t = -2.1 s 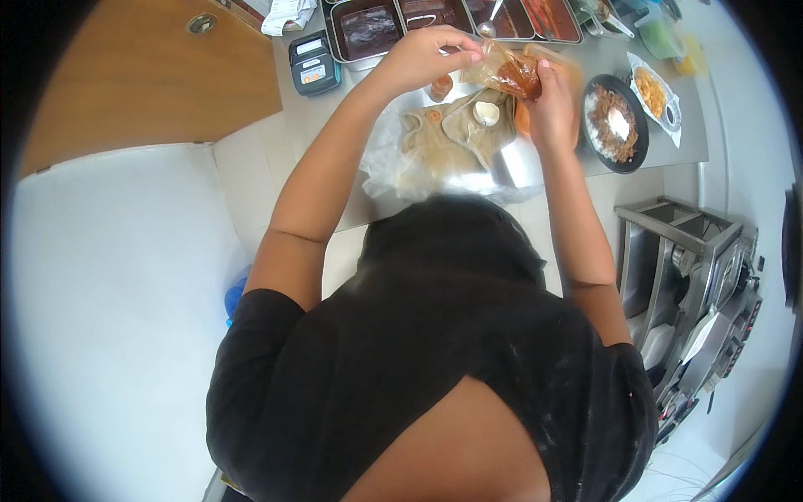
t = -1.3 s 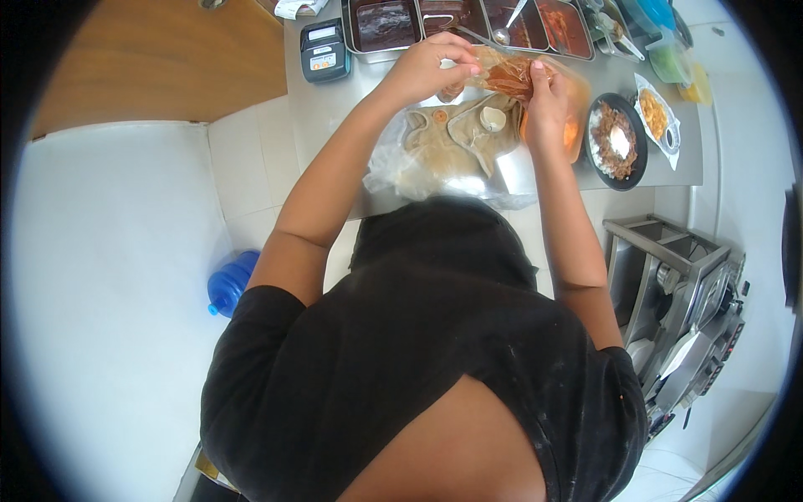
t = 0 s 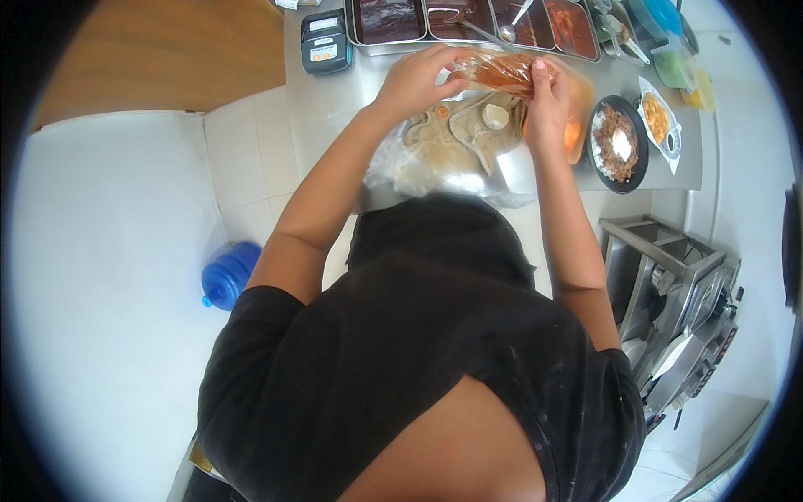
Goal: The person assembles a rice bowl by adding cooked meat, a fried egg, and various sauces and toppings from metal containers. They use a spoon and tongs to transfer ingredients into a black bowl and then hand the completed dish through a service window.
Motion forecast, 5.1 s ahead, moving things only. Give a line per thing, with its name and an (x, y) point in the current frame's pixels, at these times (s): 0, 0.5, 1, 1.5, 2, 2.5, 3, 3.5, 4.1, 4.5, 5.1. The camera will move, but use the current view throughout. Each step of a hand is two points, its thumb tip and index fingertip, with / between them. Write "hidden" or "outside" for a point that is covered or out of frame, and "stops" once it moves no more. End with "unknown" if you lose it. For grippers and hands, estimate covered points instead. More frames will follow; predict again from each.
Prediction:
right hand: (537, 62)/(533, 61) (536, 60)/(537, 58) (550, 59)/(545, 57) (555, 57)/(549, 54) (551, 55)/(546, 51) stops

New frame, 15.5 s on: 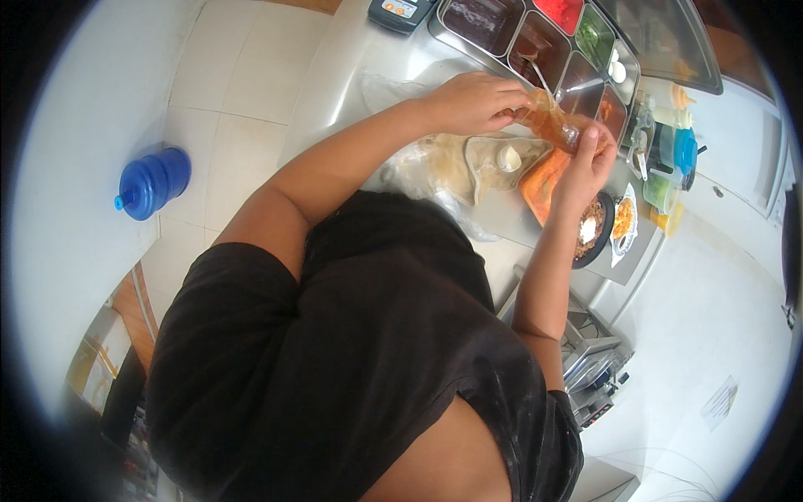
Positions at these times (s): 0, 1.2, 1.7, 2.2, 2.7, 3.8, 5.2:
left hand: (511, 120)/(527, 108) (506, 108)/(524, 107) stops

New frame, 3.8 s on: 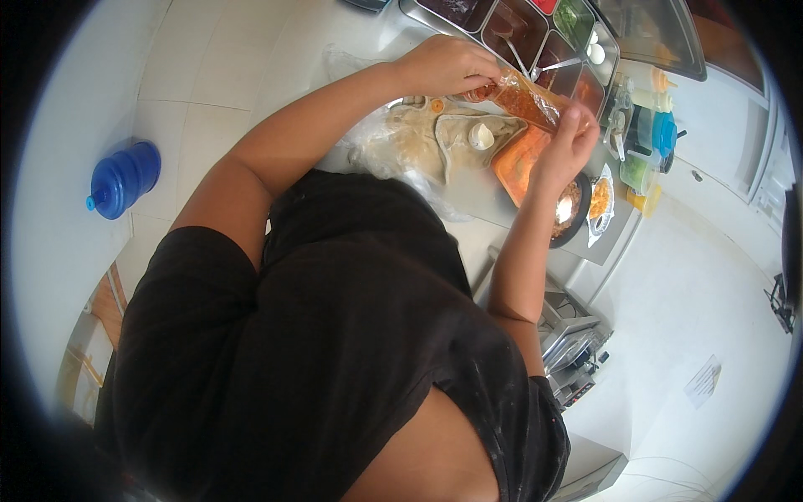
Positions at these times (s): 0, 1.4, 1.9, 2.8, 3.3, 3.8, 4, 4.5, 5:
small plastic bag of red spice powder: (529, 100) (529, 101) (527, 100) (529, 101) (528, 104) (539, 133) (537, 139) (558, 161) (545, 181)
left hand: (487, 82)/(494, 80) (484, 81)/(494, 82) (484, 81)/(493, 81) (486, 84)/(495, 81) (493, 86)/(499, 83) (553, 106)/(577, 110) (586, 150)/(595, 144) (603, 180)/(601, 168) (574, 187)/(580, 172)
right hand: (574, 109)/(573, 106) (574, 110)/(571, 107) (571, 108)/(570, 105) (574, 110)/(572, 106) (572, 120)/(565, 115) (544, 143)/(537, 123) (529, 153)/(522, 134) (552, 187)/(567, 179) (568, 192)/(571, 193)

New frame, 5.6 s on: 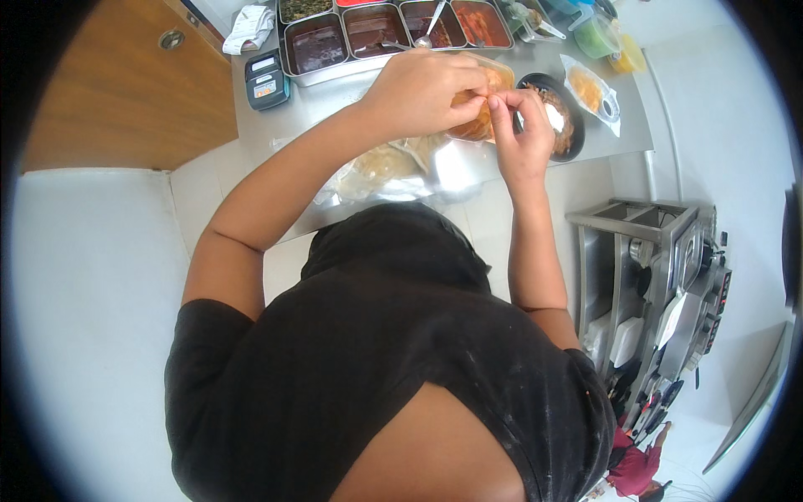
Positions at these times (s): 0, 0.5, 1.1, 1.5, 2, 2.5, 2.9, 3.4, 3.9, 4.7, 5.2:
small plastic bag of red spice powder: (474, 115) (454, 132) (474, 181) (503, 241) (438, 247) (346, 112) (342, 107) (348, 116) hidden hidden hidden
large clear plastic bag: (351, 183) (351, 183) (329, 170) (365, 191) (382, 203) (280, 178) (237, 155) (216, 168) (290, 215) hidden hidden
left hand: (477, 101)/(472, 94) (417, 114)/(412, 108) (363, 196)/(371, 163) (376, 236)/(382, 226) (447, 253)/(449, 240) (352, 122)/(341, 122) (339, 116)/(329, 114) (317, 99)/(304, 95) (348, 169)/(342, 147) (333, 231)/(340, 219) (387, 116)/(378, 88)
right hand: (490, 102)/(497, 102) (485, 127)/(490, 125) (490, 179)/(483, 173) (532, 246)/(521, 238) (457, 254)/(457, 249) (400, 260)/(402, 254) (390, 267)/(389, 263) (387, 272)/(386, 269) (400, 281)/(400, 278) (481, 194)/(479, 184) (414, 132)/(434, 108)

